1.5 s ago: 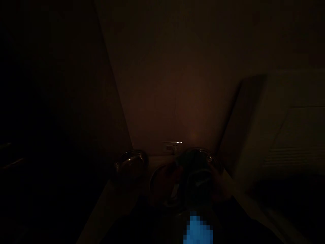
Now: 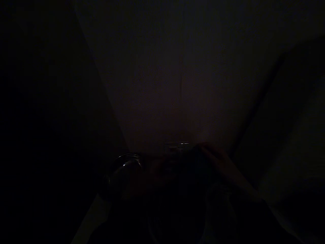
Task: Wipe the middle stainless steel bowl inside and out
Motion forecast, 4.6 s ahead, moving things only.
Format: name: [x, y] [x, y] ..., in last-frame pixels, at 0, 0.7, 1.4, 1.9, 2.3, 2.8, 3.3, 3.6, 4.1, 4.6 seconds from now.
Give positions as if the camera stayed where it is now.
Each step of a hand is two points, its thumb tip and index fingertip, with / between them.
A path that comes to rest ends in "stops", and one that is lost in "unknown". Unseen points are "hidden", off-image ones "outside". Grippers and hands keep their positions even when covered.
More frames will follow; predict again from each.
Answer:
stainless steel bowl: [176, 218] [176, 218] [176, 218] [176, 218] [177, 211] [177, 208] [174, 211] [176, 214] [177, 212] [178, 212]
dark green cloth: [192, 169] [184, 171] [182, 157] [180, 178] [181, 204] [172, 206] [164, 222] [164, 223] [171, 213] [172, 212]
left hand: [176, 173]/[178, 158] [181, 168]/[181, 164] [172, 153]/[165, 147] [151, 177]/[151, 176] [152, 196]/[156, 186] [150, 189]/[160, 187] [148, 191]/[157, 189] stops
right hand: [199, 146]/[193, 146] [188, 179]/[179, 153] [188, 152]/[187, 141] [194, 186]/[178, 175] [182, 203]/[169, 193] [171, 206]/[165, 191] [168, 229]/[154, 220] [171, 232]/[157, 225] [171, 214]/[161, 205] [174, 208]/[159, 199]

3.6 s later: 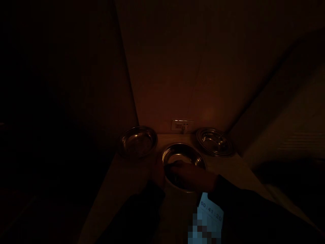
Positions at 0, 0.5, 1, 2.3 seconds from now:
dark green cloth: [174, 173] [177, 168] [180, 166] [169, 154]
left hand: [161, 153]/[168, 154] [160, 152]/[167, 153] [160, 153]/[167, 154] [154, 150]/[163, 149]
right hand: [179, 178]/[168, 174] [178, 169]/[169, 164] [181, 164]/[169, 159] [170, 157]/[161, 147]

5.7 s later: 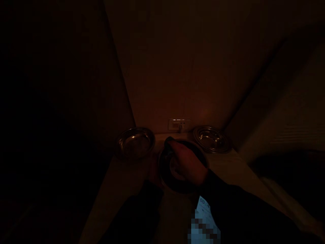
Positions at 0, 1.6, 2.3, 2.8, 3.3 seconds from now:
dark green cloth: [172, 150] [181, 156] [179, 159] [176, 176] [175, 156]
right hand: [174, 155]/[165, 144] [185, 160]/[174, 149] [183, 162]/[170, 154] [179, 185]/[170, 184] [174, 163]/[168, 161]

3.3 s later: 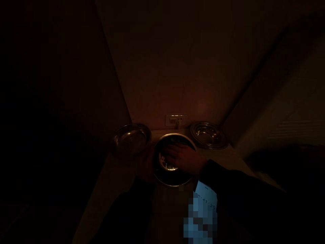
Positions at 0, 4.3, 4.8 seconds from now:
dark green cloth: [172, 152] [181, 170] [184, 163]
right hand: [170, 159]/[164, 157] [183, 184]/[174, 174] [195, 176]/[183, 167]

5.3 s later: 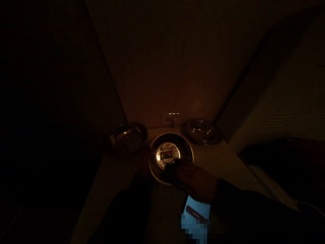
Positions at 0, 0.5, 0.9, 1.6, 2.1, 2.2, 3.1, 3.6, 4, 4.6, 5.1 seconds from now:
dark green cloth: [175, 173] [181, 169] [172, 180] [162, 172] [165, 178] [169, 181] [172, 177] [165, 179] [158, 181] [162, 170] [175, 177]
left hand: [149, 142]/[159, 144] [152, 143]/[163, 146] [149, 142]/[161, 147] [151, 146]/[156, 147] stops
right hand: [181, 186]/[169, 175] [188, 179]/[175, 173] [180, 188]/[164, 178] [170, 183]/[158, 168] [164, 187]/[157, 173] [172, 190]/[165, 181] [176, 184]/[167, 175] [168, 189]/[160, 176] [159, 187]/[155, 172] [161, 176]/[158, 163] [178, 185]/[167, 176]

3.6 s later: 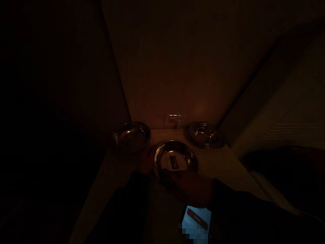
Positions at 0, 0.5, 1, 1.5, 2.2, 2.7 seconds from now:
stainless steel bowl: [176, 162] [176, 165] [176, 157] [175, 160] [177, 161] [173, 153]
dark green cloth: [167, 180] [160, 181] [164, 171] [176, 178] [162, 176] [166, 168]
left hand: [157, 146]/[161, 147] [157, 146]/[161, 149] [156, 147]/[160, 147] [155, 146]/[159, 145] [156, 146]/[158, 144] [151, 143]/[155, 143]
right hand: [170, 190]/[162, 176] [161, 187]/[157, 172] [163, 177]/[161, 163] [180, 187]/[169, 177] [168, 183]/[157, 171] [167, 176]/[161, 167]

